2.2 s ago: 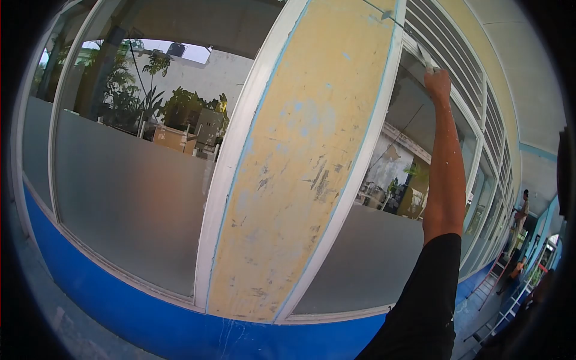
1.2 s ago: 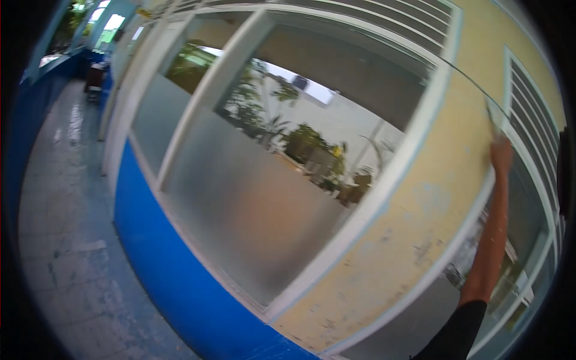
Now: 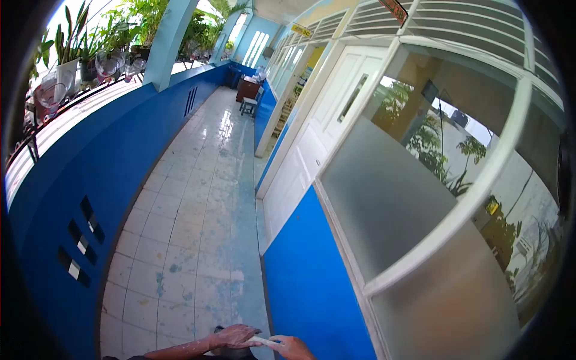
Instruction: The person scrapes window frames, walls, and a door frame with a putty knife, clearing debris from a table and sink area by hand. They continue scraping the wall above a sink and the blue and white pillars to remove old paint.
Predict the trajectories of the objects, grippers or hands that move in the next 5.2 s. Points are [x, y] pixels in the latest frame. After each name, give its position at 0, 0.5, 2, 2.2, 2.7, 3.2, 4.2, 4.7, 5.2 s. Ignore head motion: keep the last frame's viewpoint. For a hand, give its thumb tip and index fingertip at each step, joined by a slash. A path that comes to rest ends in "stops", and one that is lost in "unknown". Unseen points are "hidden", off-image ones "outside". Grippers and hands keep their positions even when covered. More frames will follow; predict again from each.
paint-covered putty knife: [256, 340] [227, 243] [362, 37] [364, 38] [362, 42] [359, 47] hidden hidden [340, 53]
left hand: [261, 342]/[260, 331] [225, 248]/[220, 238] [305, 87]/[306, 84] [327, 70]/[328, 65] unknown
right hand: [270, 344]/[268, 342] [240, 239]/[240, 240] [361, 43]/[366, 42] [363, 43]/[369, 41] unknown

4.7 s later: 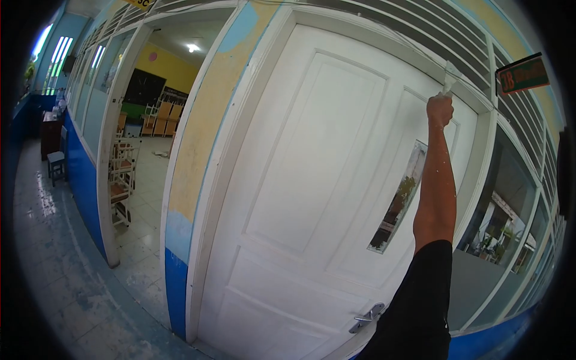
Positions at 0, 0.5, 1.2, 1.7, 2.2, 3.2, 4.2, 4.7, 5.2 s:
paint-covered putty knife: hidden [352, 64] [130, 269] [110, 288] [40, 251] [28, 174] [42, 147] [41, 121] [46, 126]

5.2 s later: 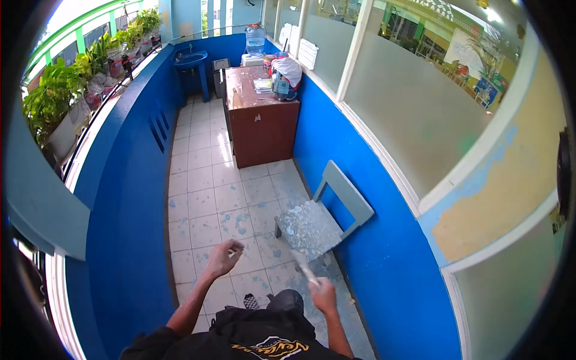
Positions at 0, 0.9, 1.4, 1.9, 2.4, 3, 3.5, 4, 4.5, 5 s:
paint-covered putty knife: [306, 269] [230, 121] [236, 95] [237, 78] [240, 80] [252, 72] [248, 69] [247, 67] [250, 65] [252, 70]
left hand: [242, 251]/[241, 248] [182, 157]/[181, 158] [186, 100]/[186, 101] [183, 83]/[182, 84] [185, 69]/[185, 70] [215, 59]/[216, 60] [234, 72]/[238, 68] [246, 70]/[252, 67] [261, 66]/[265, 64] [264, 57]/[273, 51]
right hand: [310, 283]/[314, 282] [232, 125]/[236, 126] [235, 98]/[238, 99] [235, 80]/[237, 81] [235, 83]/[239, 83] [247, 74]/[250, 75] [244, 70]/[246, 71] [242, 68]/[245, 69] [245, 66]/[247, 66] [246, 71]/[250, 71]

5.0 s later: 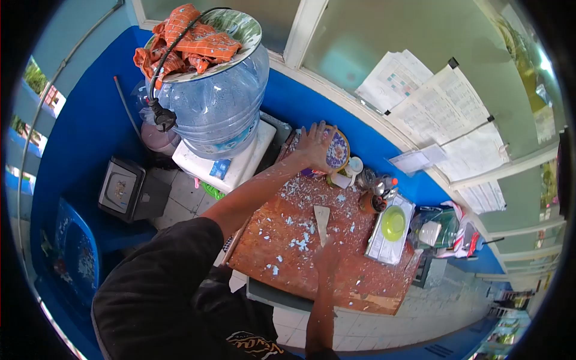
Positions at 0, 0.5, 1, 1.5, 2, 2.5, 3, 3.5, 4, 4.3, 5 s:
paint-covered putty knife: [322, 226] [345, 251] [348, 262] [348, 262] [348, 262] [348, 262] [348, 262] [348, 262] [348, 262] [348, 262] [378, 244]
purple wafer tub with gold-rimmed lid: [328, 151] [319, 170] [289, 231] [253, 239] [249, 245] [261, 246] [264, 248] [180, 271] [193, 296] [209, 290] [323, 257]
left hand: [330, 173]/[333, 125] [326, 200]/[326, 144] [293, 261]/[287, 216] [204, 252]/[233, 233] [191, 258]/[200, 256] [233, 255]/[237, 238] [244, 256]/[233, 250] [197, 290]/[174, 280] [183, 307]/[169, 292] [192, 306]/[182, 291] [309, 269]/[306, 252]
right hand: [320, 247]/[330, 239] [342, 272]/[350, 270] [319, 238]/[326, 221] [231, 274]/[226, 256] [265, 245]/[265, 231] [241, 270]/[237, 248] [263, 295]/[252, 280] [233, 289]/[230, 265] [198, 316]/[183, 296] [317, 269]/[329, 258] [376, 265]/[378, 260]

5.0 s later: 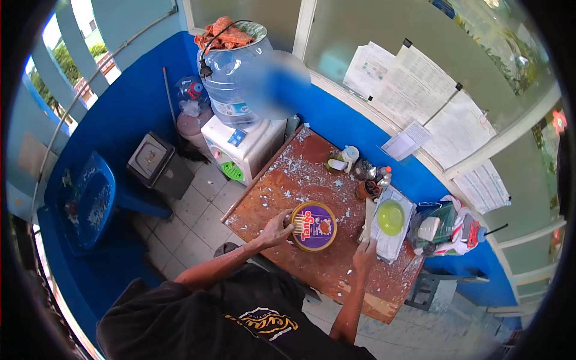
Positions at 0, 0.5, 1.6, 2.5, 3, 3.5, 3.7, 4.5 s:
paint-covered putty knife: [368, 222] [349, 100] [317, 131] hidden hidden [299, 174] [350, 199] [336, 227]
purple wafer tub with gold-rimmed lid: [311, 226] [327, 232] [327, 232] [327, 232] [327, 232] [323, 232] [332, 230] [308, 136]
left hand: [293, 225]/[293, 210] [269, 210]/[263, 177] [263, 220]/[263, 179] [264, 219]/[255, 176] [255, 233]/[234, 199] [304, 231]/[289, 217] [321, 232]/[309, 215] [302, 137]/[298, 130]
right hand: [364, 242]/[367, 239] [355, 106]/[353, 96] [329, 131]/[330, 131] [287, 144]/[289, 147] [295, 151]/[297, 153] [304, 186]/[310, 188] [354, 217]/[358, 216] [337, 246]/[343, 241]

